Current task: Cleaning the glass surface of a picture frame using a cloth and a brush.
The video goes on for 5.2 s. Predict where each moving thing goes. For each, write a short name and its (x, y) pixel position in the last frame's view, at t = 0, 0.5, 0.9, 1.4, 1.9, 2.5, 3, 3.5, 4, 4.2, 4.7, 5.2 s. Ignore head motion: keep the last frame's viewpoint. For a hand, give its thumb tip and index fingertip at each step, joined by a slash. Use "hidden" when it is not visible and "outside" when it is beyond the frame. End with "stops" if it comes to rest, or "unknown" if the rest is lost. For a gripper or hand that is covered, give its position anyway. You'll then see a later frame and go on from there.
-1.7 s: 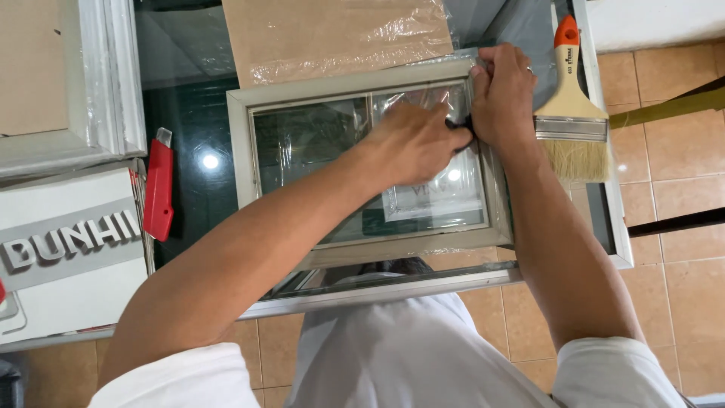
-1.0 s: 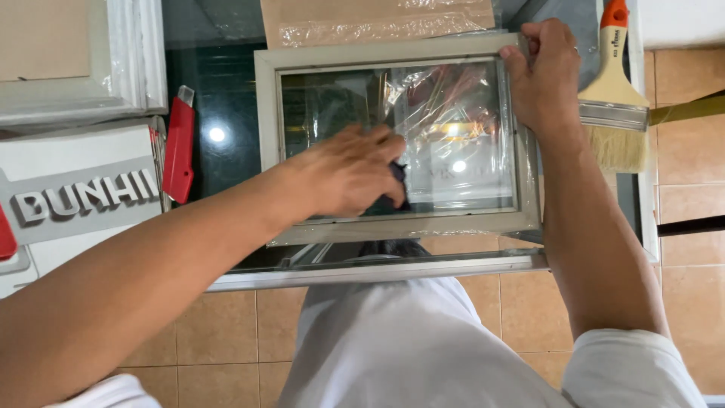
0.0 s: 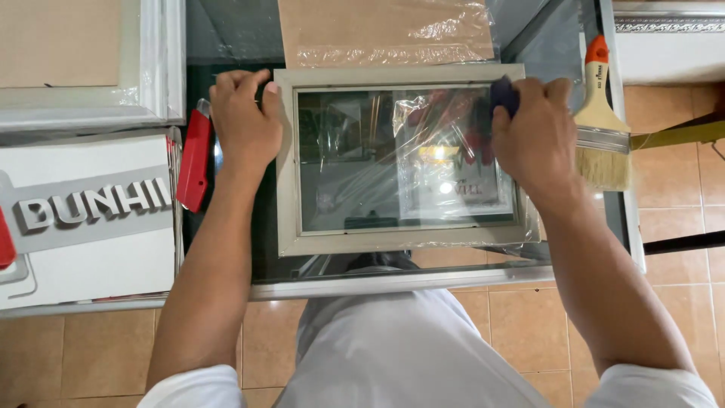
dark navy cloth: (504, 97) (322, 106) (299, 162) (493, 189) (283, 177) (302, 135) (348, 125) (308, 223) (339, 102) (448, 98) (501, 191) (307, 154)
left hand: (271, 89)/(267, 77) (272, 95)/(266, 73) (275, 96)/(266, 74) (283, 99)/(269, 75) (281, 97)/(265, 76) (281, 96)/(269, 75) (271, 95)/(267, 75) (272, 94)/(265, 74) (279, 97)/(268, 75) stops
right hand: (503, 114)/(516, 91) (331, 125)/(333, 113) (324, 167)/(313, 158) (512, 197)/(494, 184) (302, 190)/(287, 177) (312, 159)/(303, 132) (357, 155)/(350, 122) (340, 238)/(308, 232) (355, 130)/(340, 101) (456, 123)/(444, 100) (514, 203)/(496, 193) (311, 164)/(301, 141)

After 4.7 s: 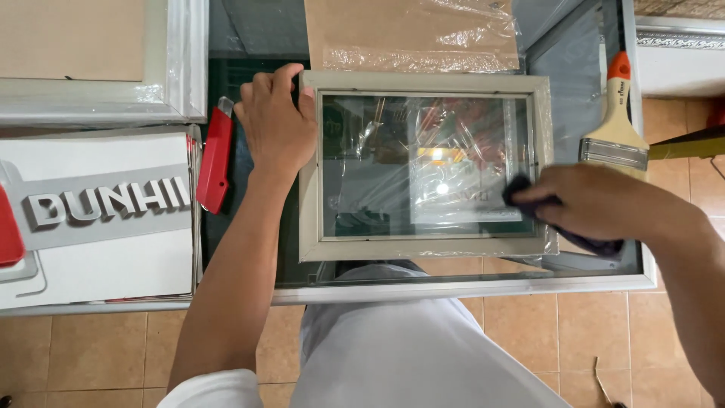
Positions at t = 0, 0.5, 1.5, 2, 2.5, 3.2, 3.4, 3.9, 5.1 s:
dark navy cloth: (532, 201) (339, 154) (354, 218) (445, 223) (472, 253) (356, 94) (448, 97) (501, 101) (455, 144)
left hand: (306, 92)/(298, 68) (310, 93)/(300, 69) (299, 92)/(286, 57) (446, 250)/(447, 161) (455, 293)/(466, 194) (354, 95)/(336, 96) (448, 105)/(430, 99) (509, 107)/(484, 107) (459, 153)/(437, 153)
right hand: (547, 214)/(525, 201) (343, 165)/(332, 140) (369, 230)/(337, 202) (457, 215)/(469, 190) (524, 234)/(510, 225) (548, 95)/(544, 76) (555, 94)/(544, 75) (542, 96)/(535, 83) (542, 95)/(532, 82)

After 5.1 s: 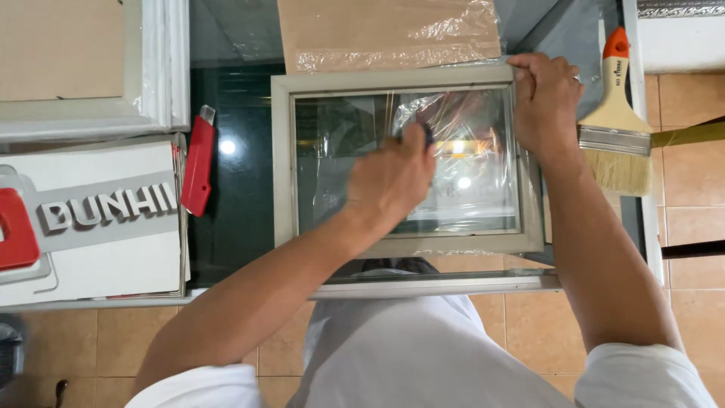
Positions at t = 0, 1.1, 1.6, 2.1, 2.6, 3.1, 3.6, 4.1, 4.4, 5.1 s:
dark navy cloth: (424, 135) (433, 160) (422, 171) (473, 177) (348, 165) (473, 137) (417, 108) (341, 96) (337, 91) (517, 79)
left hand: (428, 144)/(406, 145) (435, 169)/(413, 162) (424, 178)/(401, 176) (474, 187)/(453, 179) (350, 168)/(327, 171) (477, 145)/(456, 143) (424, 117)/(404, 119) (344, 97)/(327, 99) (342, 96)/(322, 98) (521, 87)/(506, 77)

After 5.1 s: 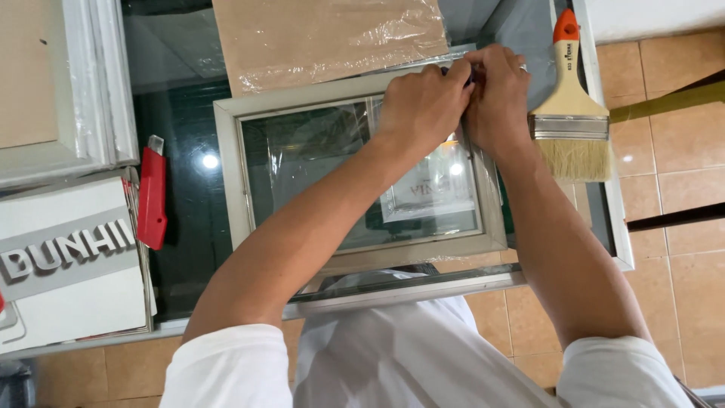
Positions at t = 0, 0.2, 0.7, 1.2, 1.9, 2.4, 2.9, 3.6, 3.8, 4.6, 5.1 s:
dark navy cloth: (462, 75) (460, 106) (429, 145) (448, 94) (260, 128) (376, 125) (244, 152) (382, 212) (245, 227) (285, 141) (248, 148)
left hand: (467, 83)/(451, 73) (458, 116)/(446, 100) (413, 132)/(429, 115) (231, 116)/(209, 91) (228, 121)/(220, 101) (222, 121)/(218, 103) (219, 120)/(214, 105) (223, 120)/(215, 103) (223, 120)/(213, 104) (225, 120)/(219, 103) (219, 120)/(219, 103)
right hand: (472, 83)/(466, 66) (479, 72)/(469, 59) (482, 91)/(472, 58) (447, 109)/(467, 77) (259, 164)/(254, 135) (382, 148)/(382, 109) (265, 171)/(243, 144) (392, 229)/(380, 216) (261, 241)/(238, 224) (293, 168)/(289, 156) (266, 184)/(243, 160)

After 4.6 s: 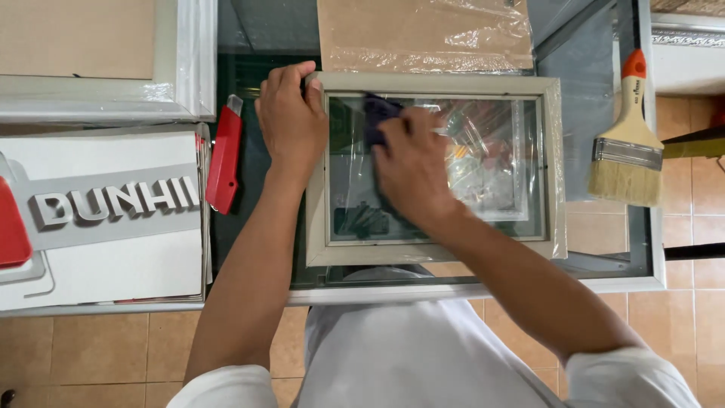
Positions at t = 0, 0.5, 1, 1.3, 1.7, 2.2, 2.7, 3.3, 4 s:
dark navy cloth: (379, 119) (342, 120) (354, 231) (327, 94) (408, 110) (512, 116) (404, 116) (492, 161) (356, 140)
right hand: (380, 147)/(380, 134) (350, 159)/(334, 131) (397, 238)/(364, 244) (334, 149)/(327, 108) (424, 147)/(422, 110) (499, 162)/(511, 122) (399, 156)/(410, 122) (488, 153)/(502, 141) (340, 177)/(340, 123)

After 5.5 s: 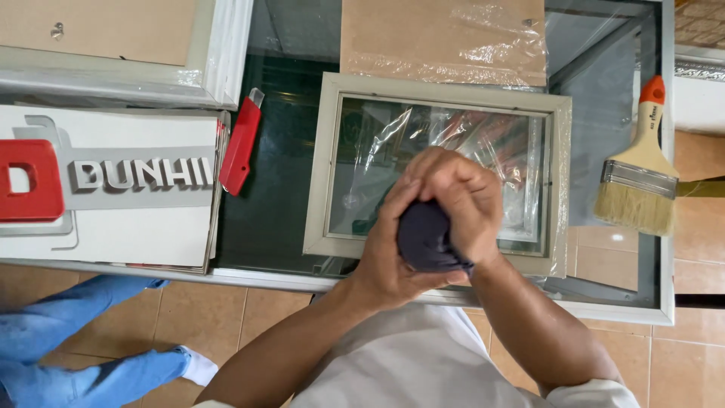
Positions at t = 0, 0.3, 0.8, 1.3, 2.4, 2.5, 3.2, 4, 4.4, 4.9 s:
dark navy cloth: (427, 236) (383, 230) (371, 117) (535, 116) (364, 167) (369, 166) (371, 191) (527, 192) (480, 119) (548, 140)
left hand: (461, 275)/(420, 186) (402, 231)/(387, 222) (363, 138)/(359, 96) (532, 138)/(536, 127) (366, 185)/(357, 149) (363, 186)/(355, 153) (363, 214)/(362, 178) (514, 213)/(526, 178) (507, 137)/(464, 89) (348, 87)/(340, 54)
right hand: (435, 180)/(430, 201) (334, 181)/(289, 141) (529, 114)/(546, 84) (567, 96)/(550, 92) (560, 121)/(553, 97) (560, 121)/(553, 97) (560, 121)/(550, 96) (588, 98)/(562, 95) (504, 138)/(535, 77) (543, 158)/(552, 120)

